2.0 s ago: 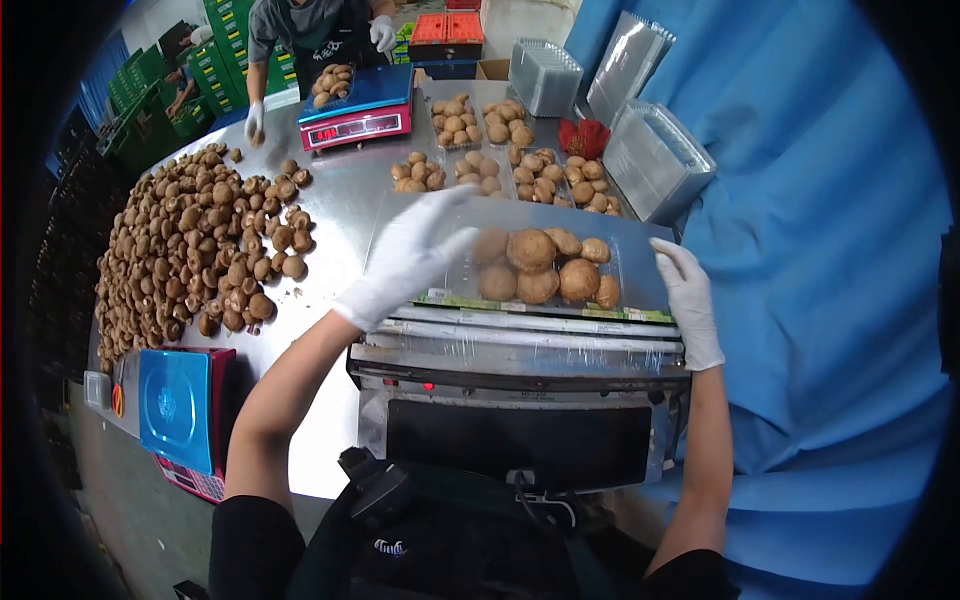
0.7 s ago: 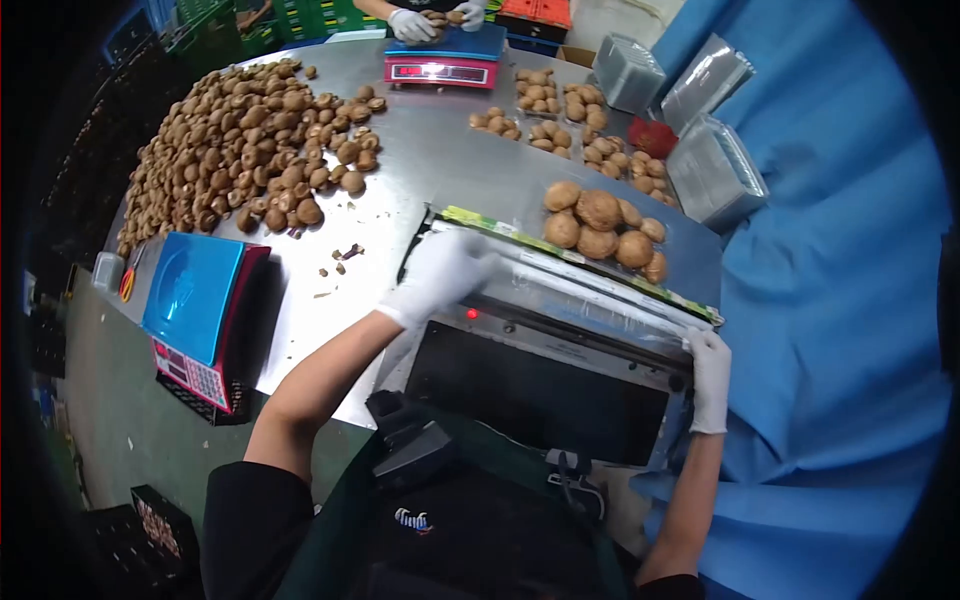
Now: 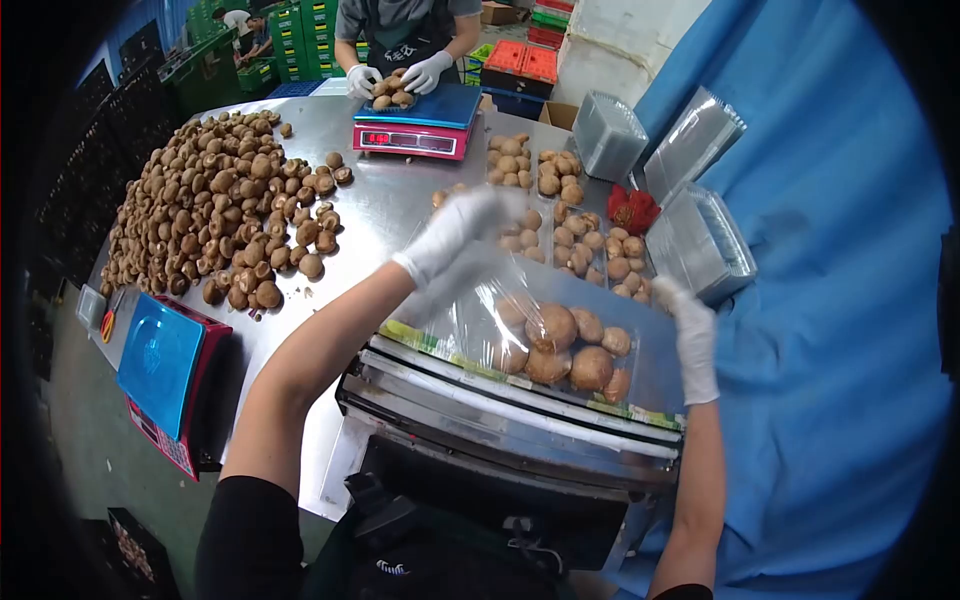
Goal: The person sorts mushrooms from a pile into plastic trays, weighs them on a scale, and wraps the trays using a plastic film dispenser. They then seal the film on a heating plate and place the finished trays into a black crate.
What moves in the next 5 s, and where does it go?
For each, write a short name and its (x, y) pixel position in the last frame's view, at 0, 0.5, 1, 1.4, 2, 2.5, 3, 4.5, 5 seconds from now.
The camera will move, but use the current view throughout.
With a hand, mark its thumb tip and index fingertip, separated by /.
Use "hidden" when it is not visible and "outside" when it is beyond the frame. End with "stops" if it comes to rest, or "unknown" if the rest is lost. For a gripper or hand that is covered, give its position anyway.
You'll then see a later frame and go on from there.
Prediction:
clear plastic tray of mushrooms: (562, 345) (562, 345) (562, 345) (560, 342) (498, 496) (499, 496) (500, 507) outside outside
sheet of clear plastic film: (543, 307) (551, 324) (539, 338) (549, 347) (495, 499) (502, 501) (504, 515) hidden outside
left hand: (498, 197)/(514, 206) (514, 253)/(512, 263) (475, 283)/(469, 299) (465, 269)/(466, 288) (411, 445)/(408, 466) (373, 422)/(385, 426) (428, 471)/(438, 459) outside outside
right hand: (678, 295)/(661, 289) (649, 322)/(640, 327) (649, 362)/(635, 387) (655, 355)/(639, 375) (600, 514)/(582, 536) (626, 506)/(611, 523) (566, 507)/(562, 497) unknown

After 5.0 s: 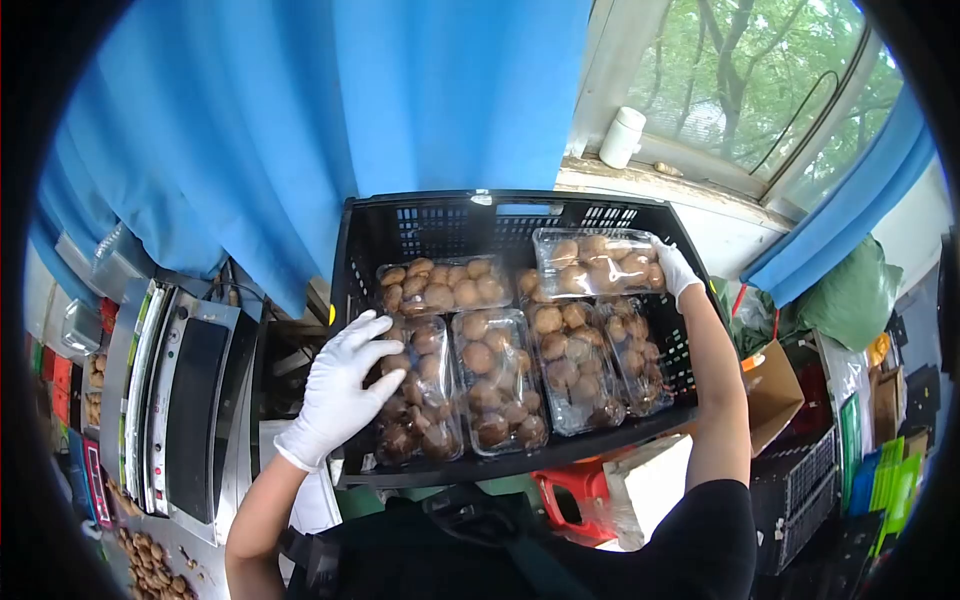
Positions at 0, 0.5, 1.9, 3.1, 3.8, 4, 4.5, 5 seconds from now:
clear plastic tray of mushrooms: (598, 264) (575, 277) hidden hidden hidden hidden hidden hidden
clear plastic tray of mushrooms: hidden hidden (122, 504) (184, 550) (108, 505) (99, 437) (115, 389) (108, 395)
sheet of clear plastic film: (598, 264) (575, 277) hidden hidden hidden hidden hidden hidden
large brown mushroom: hidden hidden hidden (186, 545) (106, 513) (96, 446) (107, 401) (89, 406)
brown mushroom: hidden hidden hidden hidden (105, 487) (102, 420) (122, 378) (114, 382)
left hand: (392, 375)/(396, 351) (395, 373)/(393, 350) (146, 495)/(146, 501) (215, 566)/(221, 565) (126, 548)/(133, 553) (107, 483)/(113, 485) (118, 439)/(122, 446) (104, 431)/(101, 436)
right hand: (651, 232)/(639, 244) (617, 247)/(618, 261) (75, 352)/(84, 356) (153, 503)/(156, 502) (98, 435)/(98, 432) (106, 366)/(107, 366) (131, 333)/(133, 330) (118, 372)/(100, 368)

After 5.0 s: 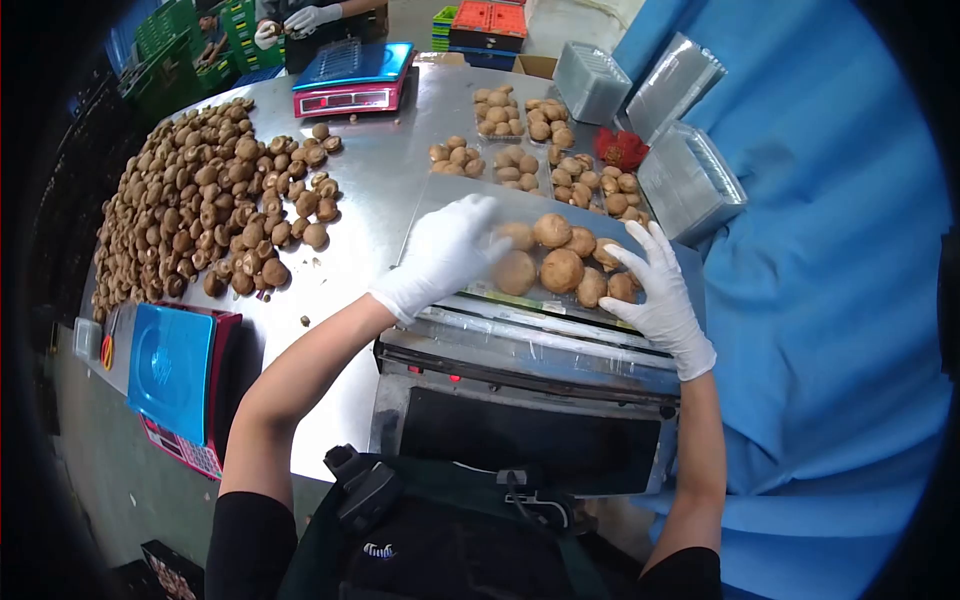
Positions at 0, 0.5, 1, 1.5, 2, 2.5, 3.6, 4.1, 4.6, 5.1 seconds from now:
large brown mushroom: (561, 270) (561, 270) (559, 278) (509, 242) (169, 333) hidden hidden hidden hidden hidden
round brown mushroom: hidden hidden hidden hidden hidden hidden (200, 185) (363, 175) (558, 278) (552, 278)
left hand: (504, 246)/(491, 223) (545, 287)/(540, 248) (556, 258)/(551, 249) (528, 264)/(521, 233) (168, 326)/(188, 313) (126, 416)/(138, 425) (130, 403)/(134, 401) (101, 350)/(105, 342) (242, 236)/(253, 220) (498, 243)/(490, 244)
right hand: (607, 301)/(611, 250) (570, 303)/(581, 242) (558, 306)/(579, 251) (563, 288)/(592, 242) (371, 279)/(364, 241) (245, 227)/(251, 210) (206, 168)/(206, 181) (346, 190)/(375, 162) (543, 294)/(564, 258) (654, 293)/(652, 291)

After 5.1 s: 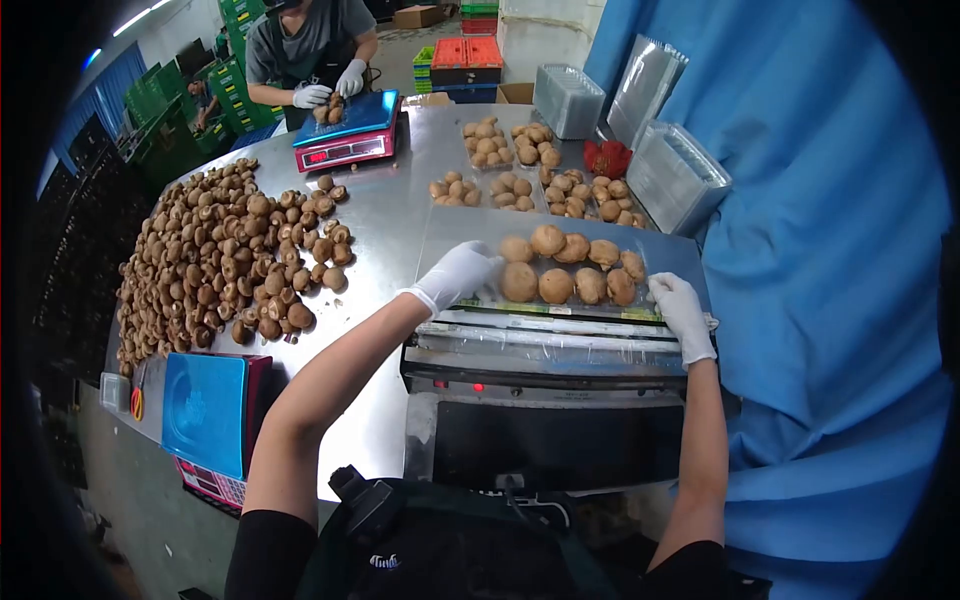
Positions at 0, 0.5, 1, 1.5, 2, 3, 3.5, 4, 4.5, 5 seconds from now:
clear plastic tray of mushrooms: (570, 270) (458, 252) (217, 388) (217, 410) stops
round brown mushroom: (555, 285) (443, 280) (212, 415) (198, 441) stops
brown mushroom: (590, 285) (488, 271) (230, 391) (223, 410) (223, 410) (221, 411) (220, 406) (216, 410) (215, 409) hidden
left hand: (501, 260)/(494, 263) (377, 261)/(375, 267) (183, 425)/(188, 429) (143, 471)/(149, 473) (153, 445)/(148, 437) (215, 425)/(202, 410) (221, 419)/(200, 405) (219, 421)/(197, 414) (219, 417)/(197, 415) (228, 414)/(211, 400)
right hand: (653, 284)/(651, 282) (570, 255)/(570, 258) (265, 346)/(270, 343) (270, 344)/(277, 342) (234, 391)/(197, 378) (222, 395)/(212, 381) (232, 403)/(214, 382) (227, 405)/(217, 384) (228, 406)/(205, 374) (238, 386)/(208, 371)

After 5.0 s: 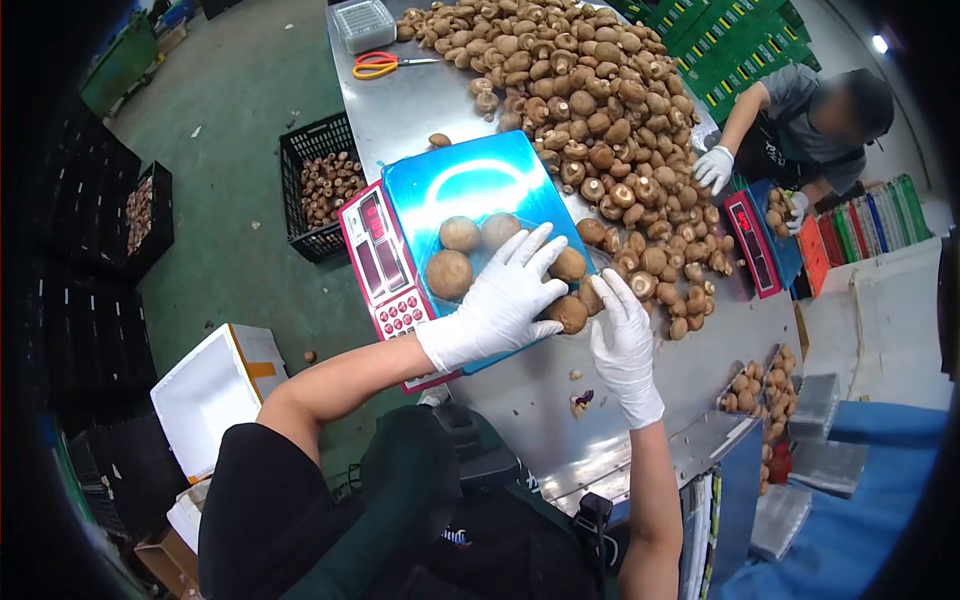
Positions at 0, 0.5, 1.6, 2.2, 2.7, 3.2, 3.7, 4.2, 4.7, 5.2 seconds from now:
brown mushroom: hidden hidden hidden hidden (530, 283) (535, 288) (532, 291) (541, 299) (524, 291) (517, 305)
left hand: (553, 326)/(557, 292) (553, 326)/(556, 285) (561, 327)/(562, 288) (558, 321)/(562, 279) (431, 236)/(422, 219) (518, 308)/(542, 268) (527, 314)/(535, 267) (525, 323)/(548, 282) (519, 323)/(527, 259) (516, 328)/(513, 286)
right hand: (591, 326)/(599, 280) (593, 316)/(604, 274) (589, 308)/(604, 274) (592, 319)/(606, 274) (602, 310)/(605, 297) (582, 334)/(600, 290) unknown

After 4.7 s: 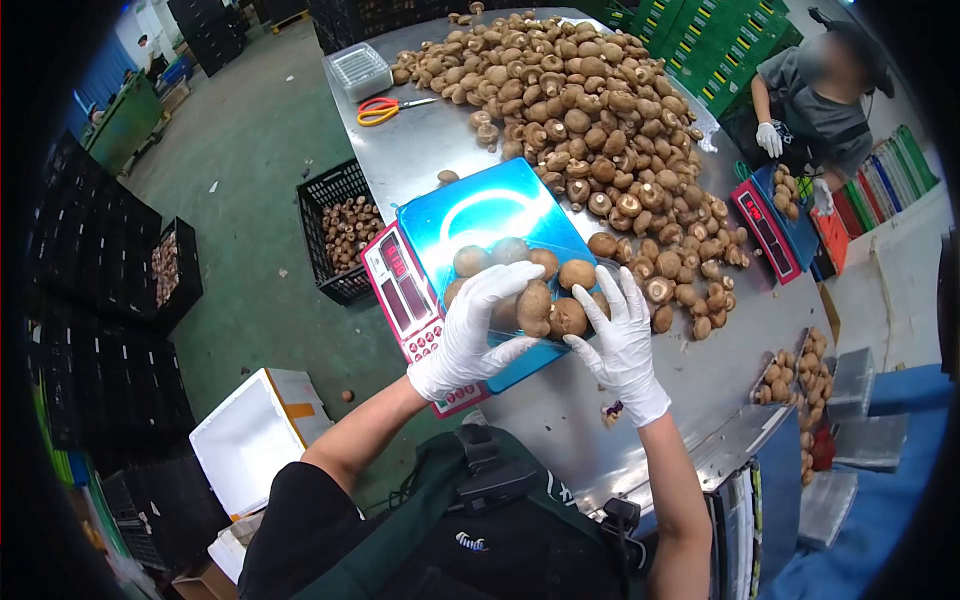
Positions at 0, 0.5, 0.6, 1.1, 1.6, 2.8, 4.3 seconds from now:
clear plastic tray of mushrooms: (525, 294) (525, 294) (525, 294) (525, 294) (525, 294) (528, 290) (785, 518)
round brown mushroom: hidden hidden hidden hidden hidden (509, 310) (773, 515)
brown mushroom: (534, 307) (527, 321) (541, 312) (544, 304) (549, 298) (548, 295) (781, 516)
left hand: (535, 338)/(532, 278) (531, 343)/(517, 303) (537, 338)/(539, 283) (539, 329)/(547, 278) (543, 321)/(545, 272) (424, 256)/(416, 237) (783, 468)/(774, 459)

